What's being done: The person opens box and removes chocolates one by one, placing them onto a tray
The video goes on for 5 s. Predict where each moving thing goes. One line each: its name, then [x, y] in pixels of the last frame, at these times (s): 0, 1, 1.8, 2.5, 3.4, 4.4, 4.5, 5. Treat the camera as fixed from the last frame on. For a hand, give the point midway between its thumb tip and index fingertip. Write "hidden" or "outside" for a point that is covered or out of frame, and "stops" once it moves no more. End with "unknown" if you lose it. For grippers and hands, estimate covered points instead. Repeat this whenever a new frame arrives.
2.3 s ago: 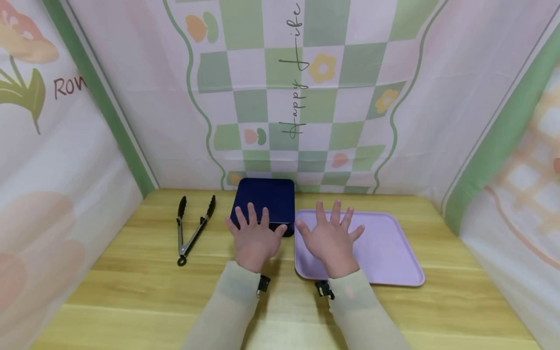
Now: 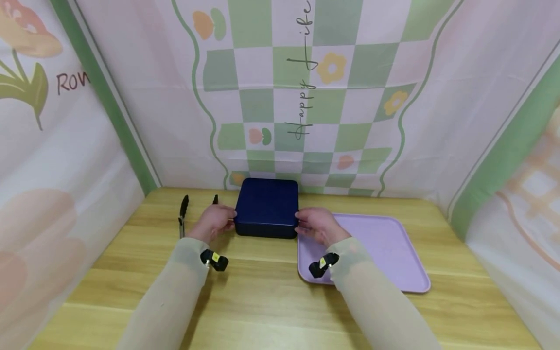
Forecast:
dark blue square box lid: [267, 201] [270, 202] [266, 218] [264, 232] [251, 269] [253, 286] stops
left hand: [247, 212] [248, 211] [245, 214] [242, 227] [226, 263] [230, 276] [231, 276] [238, 275]
right hand: [308, 214] [312, 215] [312, 232] [311, 227] [298, 266] [299, 281] [299, 281] [295, 286]

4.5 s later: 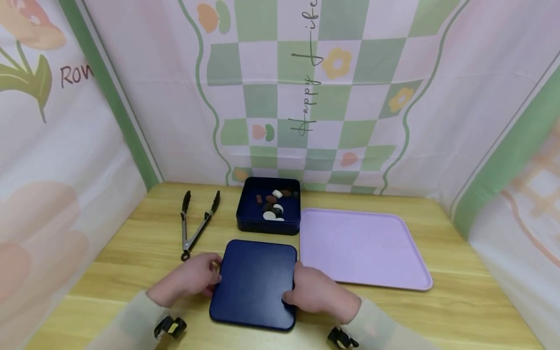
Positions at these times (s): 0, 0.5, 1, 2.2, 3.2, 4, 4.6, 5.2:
dark blue square box lid: [255, 283] [256, 283] [259, 282] [262, 271] [264, 266] stops
left hand: [233, 272] [240, 271] [258, 305] unknown
right hand: [302, 278] [297, 282] [287, 317] [293, 305] [302, 293] [368, 273] [383, 261] [397, 270]

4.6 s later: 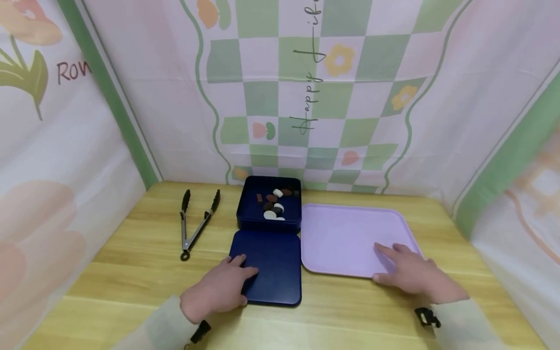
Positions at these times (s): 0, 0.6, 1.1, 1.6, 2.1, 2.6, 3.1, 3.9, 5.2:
black and steel tongs: [193, 226] [193, 226] [193, 226] [193, 226] [197, 225] [189, 223] [178, 210] [168, 208] [177, 209]
right hand: [385, 261] [399, 270] [399, 269] unknown

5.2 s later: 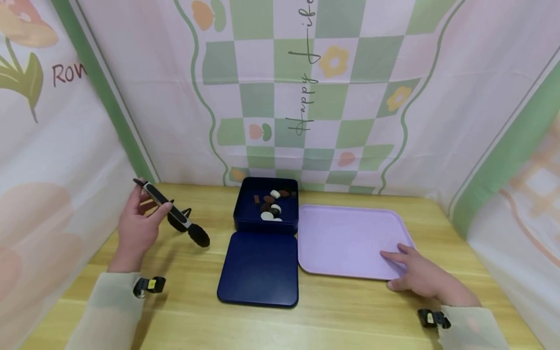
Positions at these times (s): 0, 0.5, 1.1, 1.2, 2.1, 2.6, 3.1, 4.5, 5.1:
black and steel tongs: [172, 210] [173, 209] [160, 198] [161, 195] [219, 181] [252, 189] [269, 191] [252, 189] [250, 192]
left hand: [168, 188] [172, 190] [144, 183] [145, 181] [213, 166] [254, 175] [274, 180] [259, 176] [254, 176]

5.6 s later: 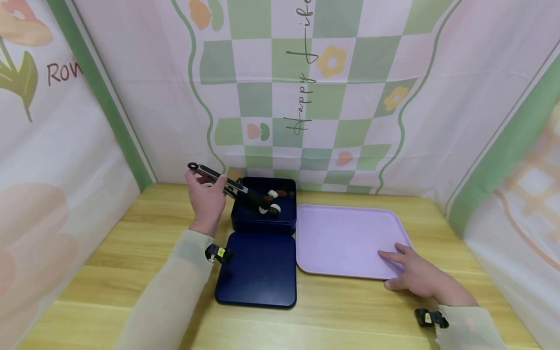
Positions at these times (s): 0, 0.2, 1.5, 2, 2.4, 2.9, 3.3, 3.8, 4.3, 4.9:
black and steel tongs: [230, 187] [233, 187] [306, 189] [306, 189] [305, 191] [297, 181] [257, 157] [242, 166] [238, 171] [237, 177]
white oval chocolate: [263, 209] [268, 208] [311, 211] [312, 210] [309, 209] stops
left hand: [226, 171] [228, 170] [318, 180] [318, 177] [318, 181] [301, 169] [254, 144] [240, 154] [240, 162] [240, 166]

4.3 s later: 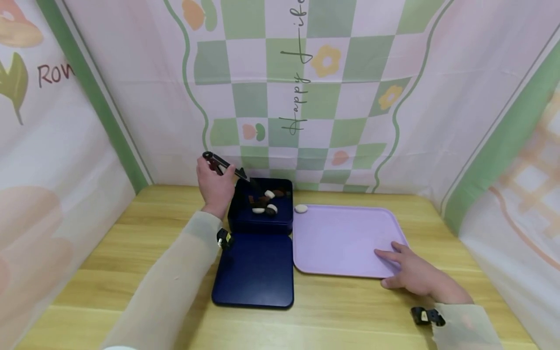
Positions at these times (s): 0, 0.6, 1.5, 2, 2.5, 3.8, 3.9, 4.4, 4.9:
black and steel tongs: [234, 172] [233, 178] [228, 177] [223, 179] [221, 181] [291, 193] [294, 195] [302, 197] [303, 194]
brown rectangular chocolate: [250, 199] hidden hidden [254, 201] [262, 196] [324, 210] [326, 212] [328, 214] [323, 212]
left hand: [236, 163] [235, 166] [230, 166] [220, 166] [213, 171] [287, 179] [292, 181] [303, 185] [305, 183]

